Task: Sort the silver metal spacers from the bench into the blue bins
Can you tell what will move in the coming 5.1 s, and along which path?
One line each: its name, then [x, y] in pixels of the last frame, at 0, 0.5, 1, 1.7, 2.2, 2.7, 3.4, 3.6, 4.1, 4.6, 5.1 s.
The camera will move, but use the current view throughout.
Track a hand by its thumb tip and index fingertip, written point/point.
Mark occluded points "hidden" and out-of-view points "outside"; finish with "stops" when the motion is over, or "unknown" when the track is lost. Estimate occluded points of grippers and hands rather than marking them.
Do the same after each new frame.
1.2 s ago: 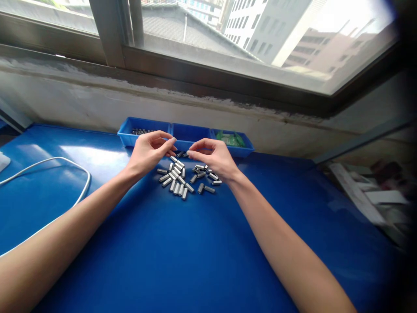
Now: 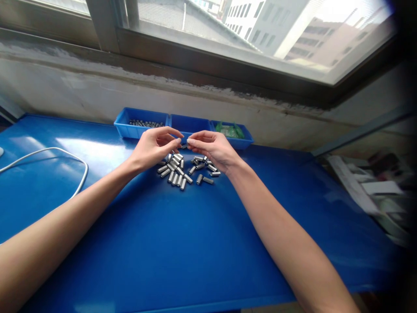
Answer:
small silver spacer: [186, 142] [186, 143] [184, 140] hidden hidden [162, 124] [159, 117] hidden hidden hidden hidden
left hand: [185, 142]/[184, 139] [191, 149]/[188, 140] [189, 142]/[181, 140] [168, 147]/[177, 145] [167, 147]/[165, 149] [165, 125]/[159, 125] [162, 117]/[161, 119] [180, 138]/[181, 142] [186, 148]/[187, 152] [183, 145]/[184, 148] [182, 142]/[184, 144]
right hand: [187, 141]/[189, 139] [185, 142]/[189, 140] [188, 139]/[187, 139] [189, 148]/[183, 146] [189, 150]/[182, 148] [190, 151]/[185, 150] [193, 150]/[188, 148] [202, 157]/[199, 157] [198, 161]/[194, 162] [198, 156]/[190, 155] [189, 147]/[189, 146]

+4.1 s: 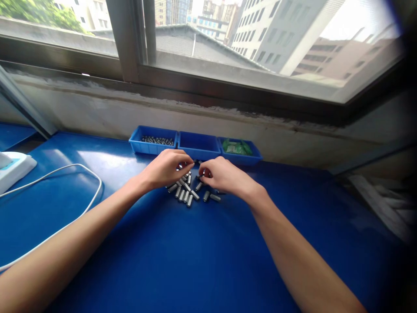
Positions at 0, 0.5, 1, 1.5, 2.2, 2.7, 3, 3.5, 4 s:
small silver spacer: hidden hidden [197, 163] [195, 159] [169, 140] hidden hidden hidden hidden
left hand: [193, 165]/[194, 168] [190, 162]/[191, 165] [189, 159]/[191, 161] [194, 161]/[195, 153] [174, 139]/[170, 137] [165, 134]/[164, 133] [176, 141]/[176, 141] [182, 145]/[182, 145] [183, 146]/[183, 146]
right hand: [205, 177]/[201, 178] [205, 172]/[197, 171] [196, 163]/[196, 163] [195, 156]/[197, 156] [196, 173]/[194, 171] [202, 180]/[192, 181] [205, 184]/[191, 184] [206, 181]/[194, 184] [200, 181]/[197, 181]

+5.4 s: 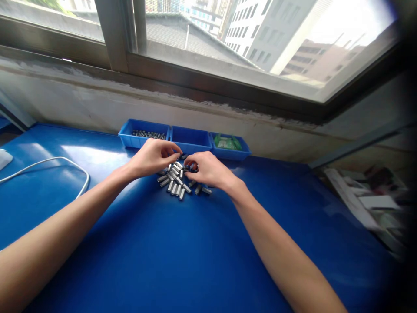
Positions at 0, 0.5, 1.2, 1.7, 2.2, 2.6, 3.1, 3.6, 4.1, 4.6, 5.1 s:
small silver spacer: hidden hidden [187, 154] [184, 152] [153, 135] hidden hidden hidden hidden hidden hidden
small silver spacer: hidden hidden [189, 169] [189, 169] hidden hidden hidden [185, 157] [187, 153] [180, 156] hidden
left hand: [181, 156]/[181, 156] [179, 157]/[181, 155] [183, 158]/[184, 154] [188, 157]/[183, 154] [154, 135]/[153, 134] [167, 139]/[165, 140] [170, 144]/[170, 145] [177, 152]/[176, 151] [180, 156]/[180, 151] [182, 158]/[180, 155] [159, 136]/[158, 132]
right hand: [190, 172]/[185, 168] [194, 171]/[186, 167] [187, 155]/[190, 150] [182, 149]/[189, 152] [191, 170]/[183, 168] [192, 167]/[185, 169] [196, 171]/[186, 170] [190, 160]/[188, 155] [189, 149]/[191, 146] [179, 152]/[188, 151] [187, 153]/[191, 155]

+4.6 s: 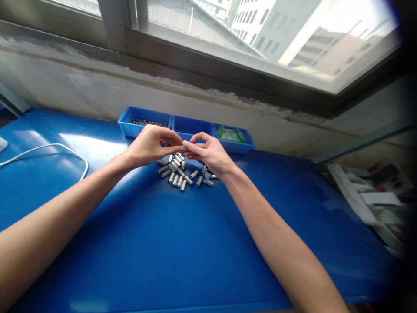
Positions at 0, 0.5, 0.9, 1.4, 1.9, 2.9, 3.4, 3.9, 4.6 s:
long silver spacer: hidden hidden hidden hidden hidden hidden [165, 167] [177, 150] [183, 155]
left hand: [185, 148]/[182, 145] [161, 125]/[160, 121] [175, 165]/[172, 150] [182, 153]/[177, 153] [185, 194]/[198, 159] [179, 171]/[178, 155] [169, 168]/[170, 158] [181, 152]/[176, 136] [181, 155]/[176, 131]
right hand: [182, 141]/[191, 142] [190, 143]/[193, 146] [200, 166]/[210, 163] [219, 154]/[217, 155] [210, 155]/[211, 155] [201, 167]/[205, 167] [194, 169]/[195, 167] [198, 163]/[196, 157] [185, 161]/[181, 156]

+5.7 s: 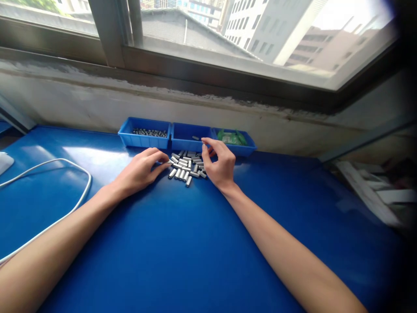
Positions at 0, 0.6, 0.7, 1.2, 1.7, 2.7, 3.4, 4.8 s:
long silver spacer: hidden [179, 152] [181, 154] [183, 154] [201, 139] hidden hidden hidden
left hand: [171, 165]/[170, 163] [180, 153]/[178, 154] [181, 154]/[179, 156] [180, 152]/[179, 156] [170, 168]/[175, 165] [181, 154]/[176, 148] [180, 154]/[178, 151] [174, 167]/[172, 160]
right hand: [204, 146]/[200, 140] [189, 161]/[183, 149] [188, 162]/[183, 153] [188, 157]/[185, 152] [204, 142]/[204, 140] [185, 162]/[182, 153] [188, 157]/[186, 151] [204, 143]/[201, 143]

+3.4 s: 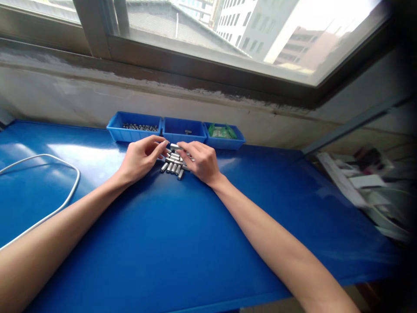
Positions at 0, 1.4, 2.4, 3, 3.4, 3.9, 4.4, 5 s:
long silver spacer: hidden [167, 165] [173, 152] [194, 134] hidden hidden hidden hidden
long silver spacer: hidden hidden hidden hidden [165, 164] [163, 144] [170, 151] [190, 134]
left hand: [171, 147]/[170, 145] [166, 160]/[164, 154] [175, 147]/[170, 147] [173, 171]/[173, 167] [166, 167]/[169, 162] [166, 142]/[163, 143] [173, 147]/[170, 151] [178, 158]/[175, 156]
right hand: [180, 150]/[177, 145] [195, 137]/[193, 137] [176, 157]/[173, 151] [198, 133]/[199, 133] [198, 135]/[195, 135] [190, 142]/[187, 139] [175, 160]/[173, 151] [191, 140]/[191, 137]

